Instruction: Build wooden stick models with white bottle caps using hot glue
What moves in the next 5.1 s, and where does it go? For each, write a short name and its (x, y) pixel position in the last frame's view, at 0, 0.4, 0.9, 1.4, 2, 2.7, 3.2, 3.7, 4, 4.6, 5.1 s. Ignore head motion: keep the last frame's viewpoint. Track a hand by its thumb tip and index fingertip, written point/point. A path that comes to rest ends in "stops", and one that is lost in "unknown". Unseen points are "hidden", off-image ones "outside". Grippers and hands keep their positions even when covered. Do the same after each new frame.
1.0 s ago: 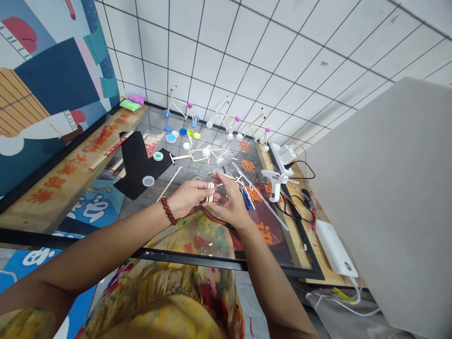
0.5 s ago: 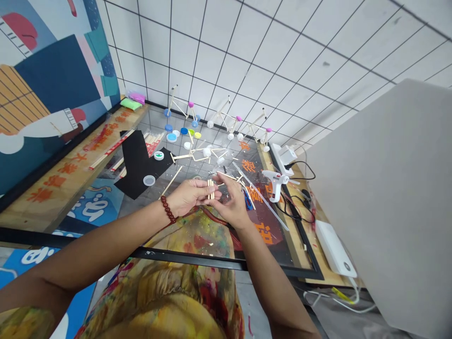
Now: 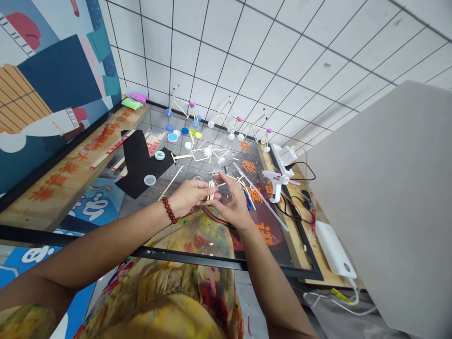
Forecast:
bundle of short wooden sticks: (211, 190) (213, 197) (214, 194) (214, 188) (215, 186) (221, 180) (221, 181) (222, 183) (221, 184) (219, 189) (222, 188)
left hand: (223, 189)/(217, 193) (228, 200)/(221, 201) (224, 193)/(220, 196) (226, 186)/(220, 189) (226, 180)/(221, 188) (230, 175)/(225, 184) (232, 175)/(226, 184) (232, 177)/(226, 185) (232, 177)/(226, 187) (228, 188)/(222, 196) (231, 183)/(224, 192)
right hand: (207, 201)/(218, 172) (215, 194)/(211, 190) (215, 194)/(213, 183) (210, 198)/(212, 176) (210, 199)/(214, 175) (219, 191)/(222, 173) (217, 197)/(221, 173) (221, 194)/(222, 172) (219, 195)/(219, 174) (215, 201)/(222, 179) (224, 202)/(225, 181)

